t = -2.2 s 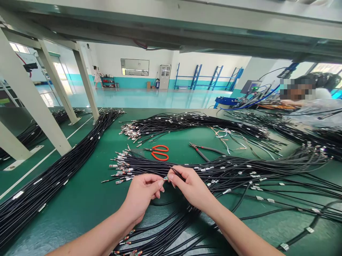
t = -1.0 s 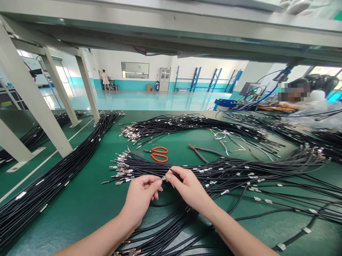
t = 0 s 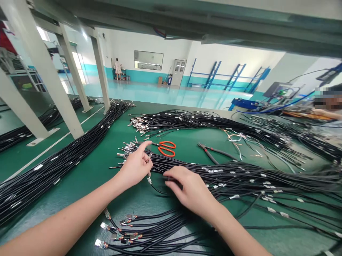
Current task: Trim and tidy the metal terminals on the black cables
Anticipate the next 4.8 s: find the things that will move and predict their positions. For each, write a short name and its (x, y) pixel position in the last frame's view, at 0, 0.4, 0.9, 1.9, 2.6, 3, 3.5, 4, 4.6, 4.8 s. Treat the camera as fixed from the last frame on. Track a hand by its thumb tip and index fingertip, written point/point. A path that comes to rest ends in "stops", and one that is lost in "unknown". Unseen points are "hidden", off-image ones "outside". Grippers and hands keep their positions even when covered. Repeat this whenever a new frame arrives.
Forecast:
black cable with metal terminals: (159, 191) (148, 220) (149, 221) hidden hidden hidden hidden hidden hidden hidden
black cable with metal terminals: hidden hidden hidden (180, 174) (173, 174) (173, 175) (172, 175) stops
left hand: (154, 163)/(158, 148) (131, 205)/(128, 215) (138, 225)/(122, 228) (174, 177)/(175, 191) (170, 175)/(170, 180) (170, 175)/(169, 179) (167, 175)/(172, 172) (166, 174)/(173, 173) (169, 174)/(170, 175) (170, 174)/(174, 178)
right hand: (169, 180)/(164, 178) (168, 209)/(159, 221) (174, 172)/(170, 175) (181, 165)/(176, 171) (175, 169)/(176, 179) (176, 171)/(179, 181) (175, 171)/(179, 181) (175, 170)/(177, 181) (175, 169)/(174, 176) (176, 167)/(173, 175)

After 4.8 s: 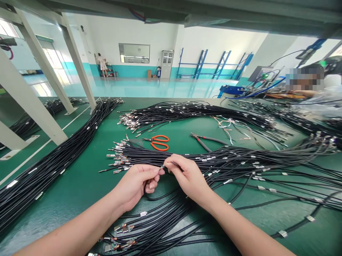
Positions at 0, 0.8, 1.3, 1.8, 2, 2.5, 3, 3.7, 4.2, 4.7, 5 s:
left hand: (162, 169)/(166, 173) (154, 165)/(158, 165) (155, 165)/(157, 165) (157, 165)/(158, 166) (157, 165)/(158, 166) (156, 166)/(158, 167) (157, 166)/(157, 168) (158, 168)/(159, 169) (163, 171)/(162, 178) (162, 172)/(164, 174) (159, 169)/(162, 170)
right hand: (168, 162)/(166, 170) (166, 165)/(158, 155) (165, 167)/(158, 154) (165, 168)/(157, 154) (166, 167)/(157, 156) (165, 167)/(156, 156) (165, 168)/(156, 157) (167, 165)/(157, 159) (164, 161)/(166, 169) (160, 167)/(163, 165) (170, 160)/(170, 169)

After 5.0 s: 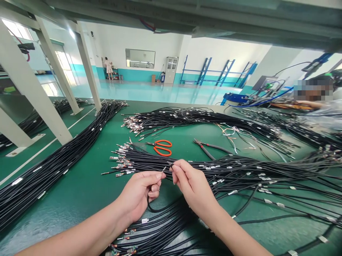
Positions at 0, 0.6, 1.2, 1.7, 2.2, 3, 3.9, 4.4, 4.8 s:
black cable with metal terminals: (168, 171) (166, 175) (164, 176) stops
right hand: (174, 166)/(174, 176) (169, 173)/(170, 184) (166, 174)/(166, 186) (166, 176)/(158, 163) (167, 176)/(158, 163) (167, 176)/(158, 165) (167, 178)/(158, 164) (166, 176)/(158, 165) (166, 175)/(158, 165)

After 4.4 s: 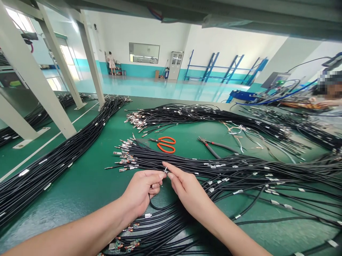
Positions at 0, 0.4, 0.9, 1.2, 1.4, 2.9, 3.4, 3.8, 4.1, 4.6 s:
black cable with metal terminals: (166, 173) (166, 173) (166, 174) (166, 174) (166, 174) (170, 172) (170, 172) (171, 171) (172, 171) (173, 173)
right hand: (170, 173)/(161, 161) (171, 171)/(162, 161) (170, 175)/(161, 162) (170, 175)/(161, 162) (170, 175)/(161, 162) (177, 169)/(175, 158) (175, 175)/(175, 175) unknown

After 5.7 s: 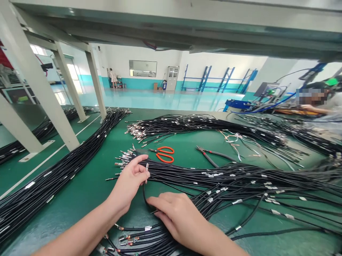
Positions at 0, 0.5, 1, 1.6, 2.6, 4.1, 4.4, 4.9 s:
black cable with metal terminals: (148, 205) (141, 224) (145, 228) hidden hidden hidden hidden hidden
black cable with metal terminals: hidden hidden hidden (161, 174) (176, 178) (172, 180) stops
left hand: (151, 171)/(150, 156) (136, 243)/(138, 231) (141, 239)/(136, 236) (146, 160)/(148, 162) (174, 185)/(176, 182) (169, 180)/(170, 183) (168, 179)/(168, 183) (168, 179)/(170, 180)
right hand: (159, 210)/(148, 206) (161, 217)/(149, 226) (171, 180)/(165, 179) (174, 176)/(170, 179) (176, 171)/(176, 179) (175, 174)/(174, 183) stops

